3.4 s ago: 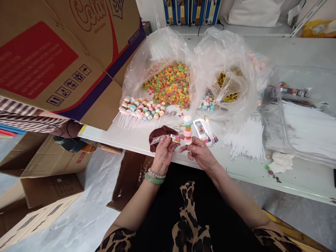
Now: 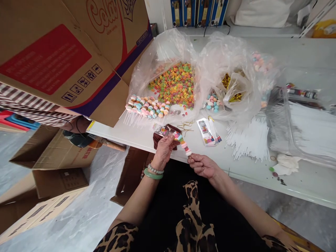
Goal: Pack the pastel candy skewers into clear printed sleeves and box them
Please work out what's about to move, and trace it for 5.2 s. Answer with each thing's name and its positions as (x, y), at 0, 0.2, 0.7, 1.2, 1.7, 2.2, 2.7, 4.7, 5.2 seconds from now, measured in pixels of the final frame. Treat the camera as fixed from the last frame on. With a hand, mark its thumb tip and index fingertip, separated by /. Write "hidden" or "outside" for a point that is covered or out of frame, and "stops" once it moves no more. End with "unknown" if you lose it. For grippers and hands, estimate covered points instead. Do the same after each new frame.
pastel candy skewer: (184, 146) (183, 145) (181, 143) (182, 143) (180, 142) (176, 141) (176, 139) stops
right hand: (191, 159)/(193, 158) (189, 157)/(192, 157) (187, 154)/(190, 155) (189, 152)/(191, 155) (191, 149)/(188, 152) (183, 151)/(186, 150) (189, 147)/(186, 150) unknown

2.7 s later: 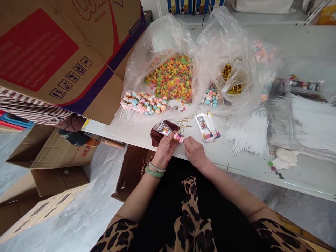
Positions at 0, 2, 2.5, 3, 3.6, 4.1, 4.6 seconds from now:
left hand: (173, 131)/(175, 132) (175, 132)/(178, 133) (176, 132)/(174, 134) (178, 132)/(177, 135) (175, 132)/(176, 134) (181, 138)/(180, 139) (183, 140)/(183, 139)

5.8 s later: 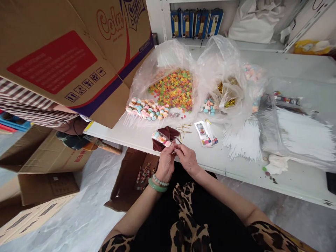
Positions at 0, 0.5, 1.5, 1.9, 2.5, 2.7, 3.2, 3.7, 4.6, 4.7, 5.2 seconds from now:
pastel candy skewer: (164, 141) (167, 138) (175, 138) (177, 138) (188, 161) (184, 179) (179, 144) (161, 166) hidden hidden hidden
clear printed sleeve: (163, 140) (166, 136) (175, 137) (177, 136) (189, 161) (185, 180) (180, 144) (160, 167) hidden hidden hidden
gold twist tie: hidden hidden (178, 142) (174, 148) (175, 163) (173, 168) (166, 145) (171, 151) hidden hidden hidden
clear printed sleeve: hidden hidden hidden hidden hidden hidden hidden hidden (175, 111) (175, 110) (174, 125)
clear printed sleeve: hidden hidden hidden hidden hidden hidden hidden hidden (176, 112) (176, 110) (187, 122)
left hand: (175, 144)/(175, 142) (173, 147)/(175, 146) (175, 146)/(173, 150) (177, 146)/(175, 151) (179, 162)/(176, 163) (176, 167)/(172, 169) (166, 146)/(164, 143) (166, 152)/(173, 161) (140, 167)/(140, 167) (149, 159)/(150, 161) (179, 131)/(180, 131)
right hand: (175, 150)/(174, 151) (172, 151)/(174, 154) (183, 143)/(181, 145) (177, 148)/(178, 151) (176, 167)/(172, 163) (177, 168)/(178, 171) (169, 143)/(167, 150) (171, 159)/(170, 160) (178, 114)/(180, 110) (178, 114)/(179, 110) (184, 130)/(186, 130)

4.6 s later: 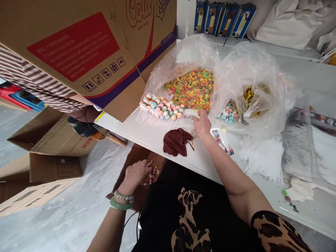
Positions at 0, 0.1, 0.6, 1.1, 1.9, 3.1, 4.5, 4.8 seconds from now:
clear printed sleeve: (191, 114) (190, 112) (191, 131) (184, 157) (160, 142) (173, 135) (168, 119) (175, 121)
clear printed sleeve: (192, 115) (191, 113) (203, 129) stops
pastel candy skewer: hidden hidden hidden hidden (180, 111) (198, 136) (234, 111) (230, 116)
left hand: (148, 169)/(148, 167) (159, 161)/(159, 164) (197, 138)/(196, 137) (182, 159)/(182, 159) (163, 141)/(163, 144) (180, 133)/(177, 134) (175, 119)/(173, 125) (182, 120)/(182, 128)
right hand: (194, 117)/(196, 113) (193, 117)/(194, 113) (201, 137)/(202, 137) (191, 152)/(188, 155) (182, 123)/(182, 125) (207, 149)/(205, 150) (231, 117)/(229, 118) (230, 122)/(230, 121)

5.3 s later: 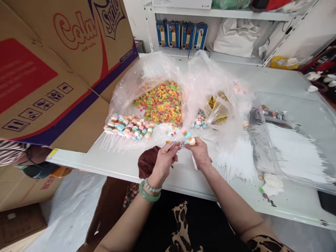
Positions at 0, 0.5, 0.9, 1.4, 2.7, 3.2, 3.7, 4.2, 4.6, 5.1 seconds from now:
clear printed sleeve: (172, 146) (160, 163) (149, 162) (155, 163) (159, 160) (164, 159) (173, 165) (179, 174) (168, 168) (168, 167)
pastel candy skewer: (188, 137) (178, 151) (175, 165) (174, 167) (172, 169) (172, 169) (180, 158) (175, 154) (175, 151) (174, 155)
small pastel marshmallow: hidden (172, 161) (159, 160) (164, 162) hidden hidden hidden hidden hidden hidden
left hand: (179, 147)/(178, 145) (175, 162)/(173, 158) (158, 159)/(158, 156) (164, 160)/(165, 157) (167, 161)/(168, 160) (168, 163)/(170, 163) unknown
right hand: (187, 144)/(190, 143) (171, 159)/(174, 159) (185, 172)/(184, 176) (184, 174)/(181, 177) (178, 177)/(177, 180) (177, 177)/(179, 184) (176, 169)/(180, 167) (179, 168)/(181, 165) (178, 164)/(181, 164) (174, 168)/(179, 165)

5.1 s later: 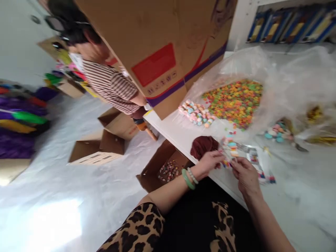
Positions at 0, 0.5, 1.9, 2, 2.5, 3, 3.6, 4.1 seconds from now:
clear printed sleeve: (224, 155) (205, 139) (216, 140) (215, 140) (210, 143) (214, 143) (216, 146) (216, 146)
pastel candy skewer: (232, 148) (224, 156) (222, 158) (221, 158) (220, 156) (218, 152) (219, 152) (217, 149)
left hand: (226, 156)/(223, 159) (212, 142)/(212, 146) (222, 152)/(221, 152) (222, 153)/(221, 154) (222, 152)/(219, 157) (215, 142)/(217, 143) (224, 152)/(222, 152) (227, 159)/(223, 160)
right hand: (229, 159)/(233, 160) (235, 175)/(233, 177) (227, 173)/(225, 174) (224, 173)/(224, 174) (231, 171)/(225, 170) (226, 166)/(224, 168) (222, 165)/(222, 168) (226, 166)/(221, 166)

